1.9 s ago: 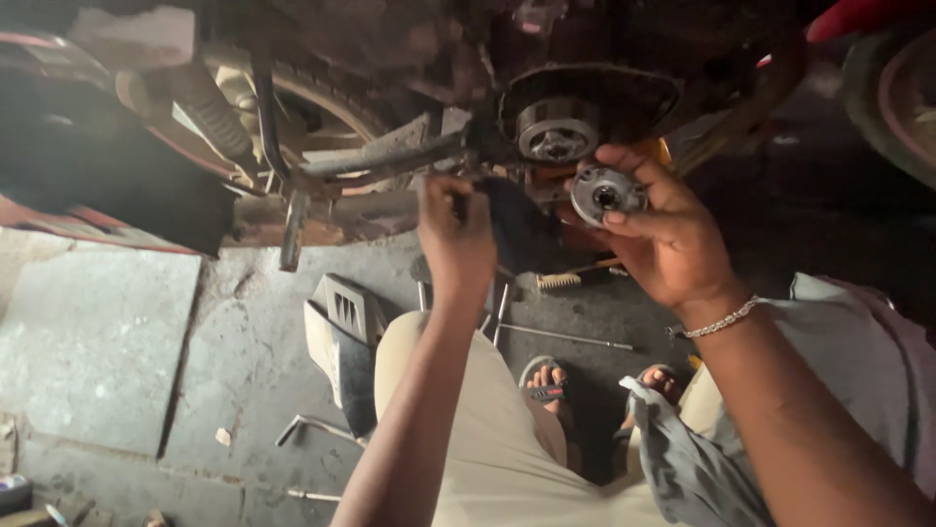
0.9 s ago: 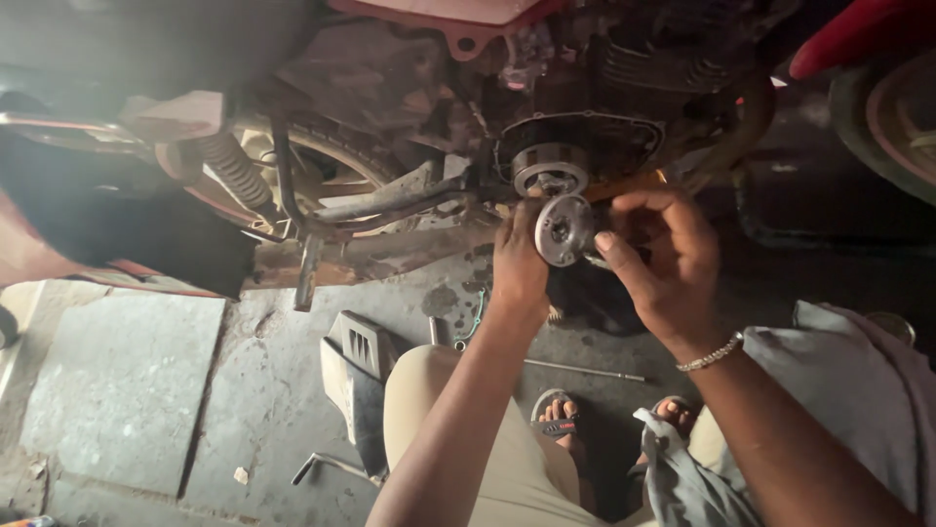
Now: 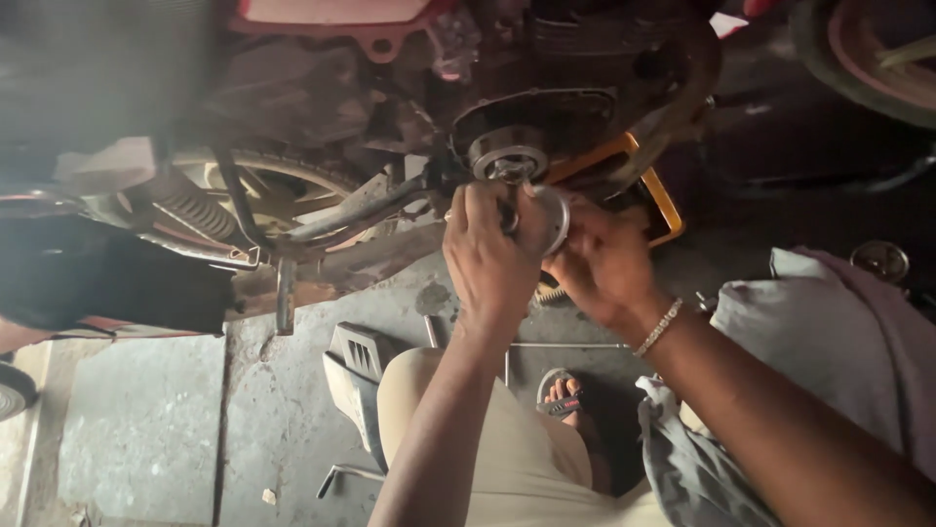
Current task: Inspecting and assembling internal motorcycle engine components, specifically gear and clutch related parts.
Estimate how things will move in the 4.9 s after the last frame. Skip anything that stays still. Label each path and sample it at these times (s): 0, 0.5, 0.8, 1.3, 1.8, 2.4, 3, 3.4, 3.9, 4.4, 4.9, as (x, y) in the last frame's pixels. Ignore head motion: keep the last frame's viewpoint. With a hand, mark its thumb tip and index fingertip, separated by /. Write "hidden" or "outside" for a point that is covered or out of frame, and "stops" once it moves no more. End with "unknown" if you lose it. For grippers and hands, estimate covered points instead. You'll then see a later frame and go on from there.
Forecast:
round silver flanged metal hub: (544, 221) (542, 220) (557, 230) (615, 174) (620, 169) (602, 177) (601, 186) stops
dark cloth rag: (510, 220) (568, 282) (556, 281) (599, 253) (621, 255) (629, 258) (621, 258) (622, 253) (617, 253) (618, 261) (621, 252)
left hand: (523, 185)/(503, 194) (500, 192)/(515, 193) (505, 188)/(508, 199) (574, 202)/(572, 200) (583, 186)/(594, 183) (601, 201)/(601, 194) (574, 198)/(601, 189) (568, 182)/(627, 183) (564, 186)/(626, 182) (582, 204)/(576, 202) (584, 199)/(581, 198)
right hand: (570, 201)/(542, 193) (560, 212)/(544, 196) (561, 228)/(563, 217) (630, 177)/(638, 174) (638, 172)/(636, 170) (616, 172)/(621, 162) (605, 190)/(603, 178) (611, 191)/(621, 174) (609, 183)/(613, 174) (610, 184)/(616, 177) (619, 183)/(620, 173)

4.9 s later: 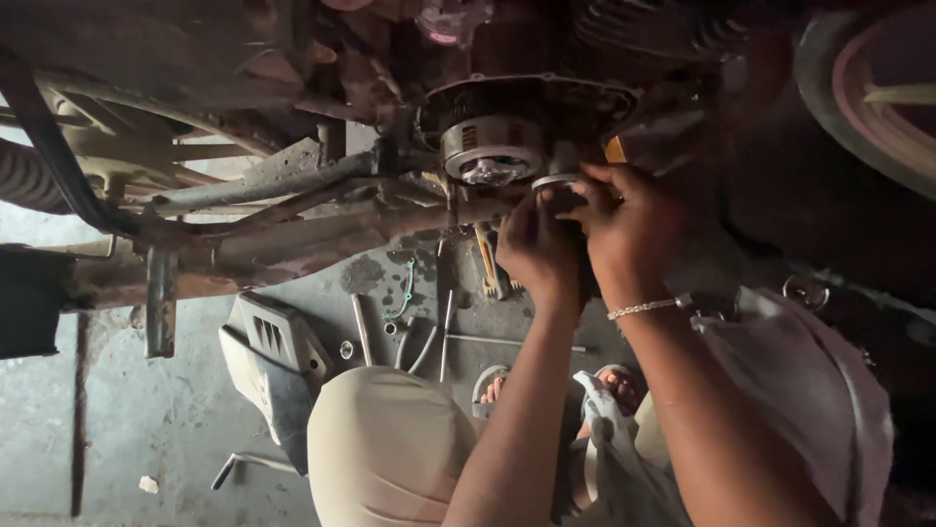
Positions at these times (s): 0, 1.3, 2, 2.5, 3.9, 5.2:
round silver flanged metal hub: (562, 179) (563, 171) (565, 162) (569, 162) (559, 164) (553, 159)
dark cloth rag: (581, 256) (540, 305) (260, 289) (247, 300) (236, 299) (235, 303)
left hand: (542, 191)/(537, 189) (528, 193)/(523, 154) (162, 228)/(101, 234) (159, 240)/(135, 238) (162, 242)/(124, 227) (154, 239)/(124, 240)
right hand: (585, 178)/(586, 165) (568, 217)/(541, 186) (554, 186)/(551, 183) (572, 176)/(572, 175) (544, 189)/(557, 168) (558, 178)/(565, 170)

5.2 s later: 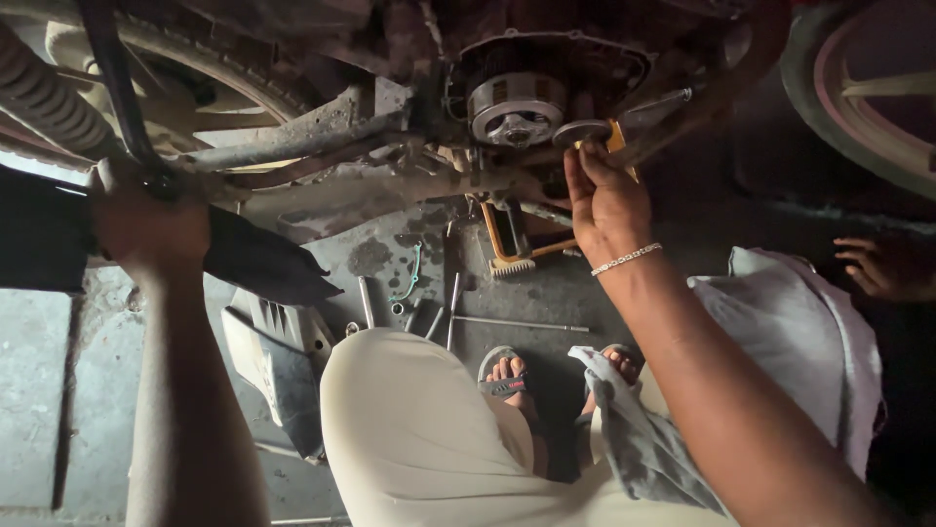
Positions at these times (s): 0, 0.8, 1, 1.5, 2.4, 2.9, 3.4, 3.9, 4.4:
left hand: (181, 188)/(152, 186) (185, 191)/(153, 192) (185, 191)/(156, 195) (187, 194)/(155, 188) (188, 187)/(138, 161) (188, 186)/(144, 157) (184, 184)/(133, 145) (183, 172)/(148, 129) (198, 158)/(165, 130)

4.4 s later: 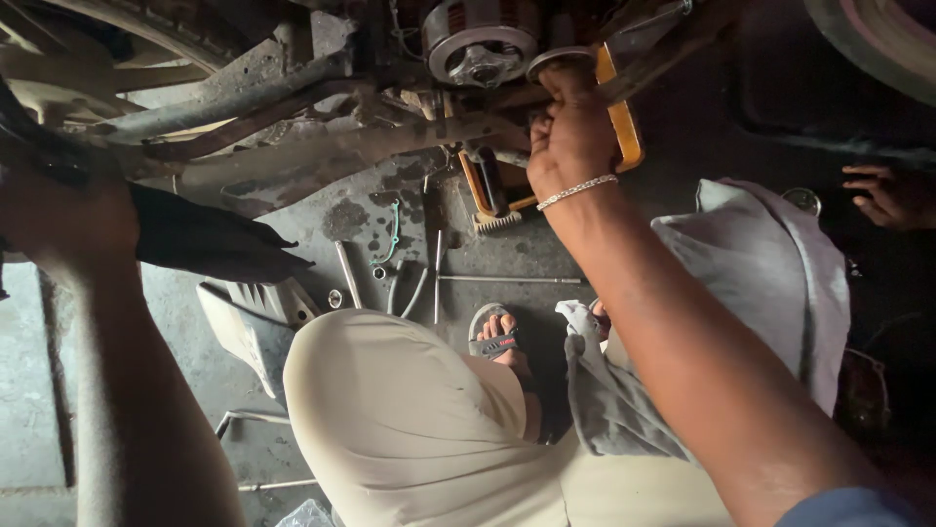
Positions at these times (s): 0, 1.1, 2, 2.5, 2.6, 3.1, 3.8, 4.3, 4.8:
dark cloth rag: (202, 234) (207, 231) (203, 229) (214, 229) (214, 228) (224, 234) (222, 236) (226, 245) (229, 249)
left hand: (95, 128)/(36, 97) (95, 159)/(55, 144) (106, 158)/(39, 135) (112, 154)/(46, 128) (106, 164)/(55, 124) (122, 167)/(63, 150) (111, 158)/(33, 132) (114, 160)/(57, 160) (116, 170)/(71, 160)
right hand: (554, 68)/(564, 70) (574, 80)/(575, 83) (545, 69)/(548, 69) (557, 65)/(555, 66) (559, 64)/(554, 64) (566, 68)/(564, 68) (577, 70)/(584, 73) (576, 67)/(573, 70) (584, 71)/(592, 70)

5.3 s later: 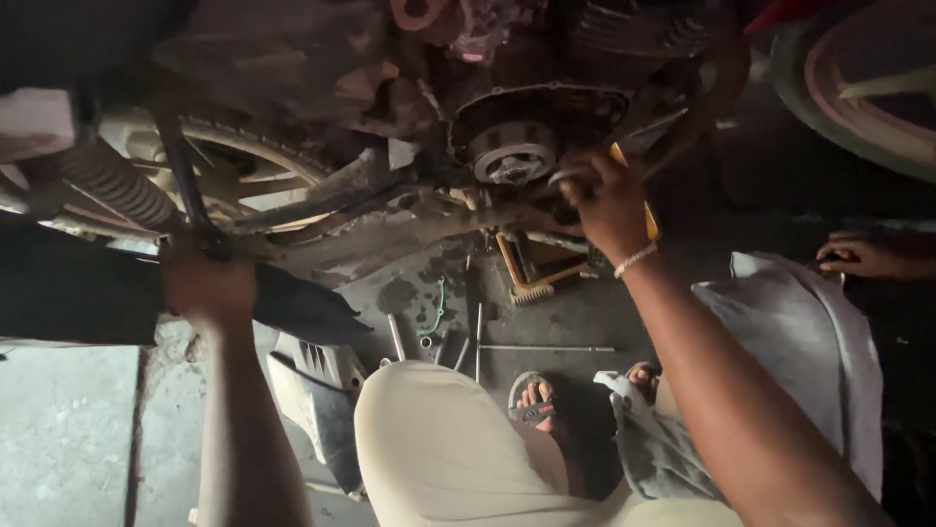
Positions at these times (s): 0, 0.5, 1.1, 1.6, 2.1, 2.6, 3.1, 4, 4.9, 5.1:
round silver flanged metal hub: (570, 179) (515, 253) (552, 221) (568, 214) (541, 237) (517, 192) (151, 364) (394, 443) (401, 459) (408, 461)
dark cloth rag: (300, 307) (287, 302) (512, 305) (474, 292) (477, 207) (514, 291) (281, 373) (404, 492) (410, 493) (416, 493)
small metal lock nut with washer: hidden hidden hidden hidden hidden (552, 225) (564, 244) (522, 297) (507, 305) (522, 291)
left hand: (230, 240)/(204, 239) (221, 233)/(186, 225) (528, 261)/(529, 208) (394, 174)/(403, 172) (496, 169)/(484, 175) (525, 216)/(502, 181) (132, 397)/(118, 371) (377, 469)/(380, 457) (394, 473)/(399, 464) (393, 473)/(402, 465)
right hand: (557, 188)/(570, 168) (523, 288)/(498, 236) (590, 218)/(523, 190) (579, 186)/(534, 179) (549, 209)/(526, 208) (601, 162)/(561, 177) (589, 245)/(531, 209) (533, 276)/(487, 277) (514, 310)/(465, 290) (520, 298)/(489, 279)

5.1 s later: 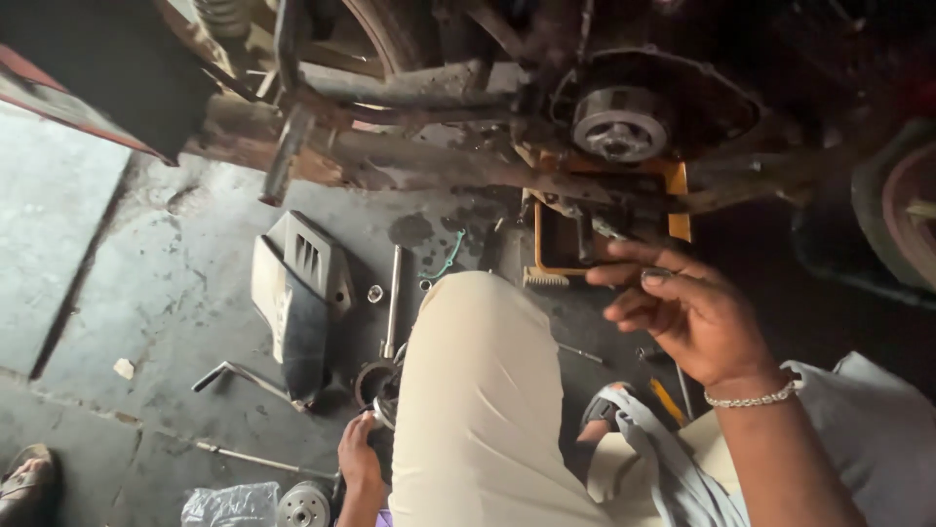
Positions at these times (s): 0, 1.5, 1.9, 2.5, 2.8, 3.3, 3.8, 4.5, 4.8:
round silver flanged metal hub: (383, 411) (430, 409) (418, 383) (418, 383) hidden hidden hidden hidden hidden
dark cloth rag: (380, 446) (408, 411) (404, 417) (356, 418) (344, 450) hidden hidden hidden hidden
small metal lock nut with washer: (654, 275) (707, 259) (700, 248) (686, 225) (688, 230) (692, 246) (662, 291) (600, 343) (658, 430)
left hand: (365, 418)/(374, 413) (423, 420)/(412, 414) (418, 429)/(377, 425) (349, 436)/(343, 440) (360, 439)/(346, 437) (363, 399)/(333, 390) (611, 332)/(603, 278) (618, 376)/(614, 316) (670, 466)/(679, 393)
right hand: (652, 281)/(615, 250) (701, 261)/(703, 259) unknown

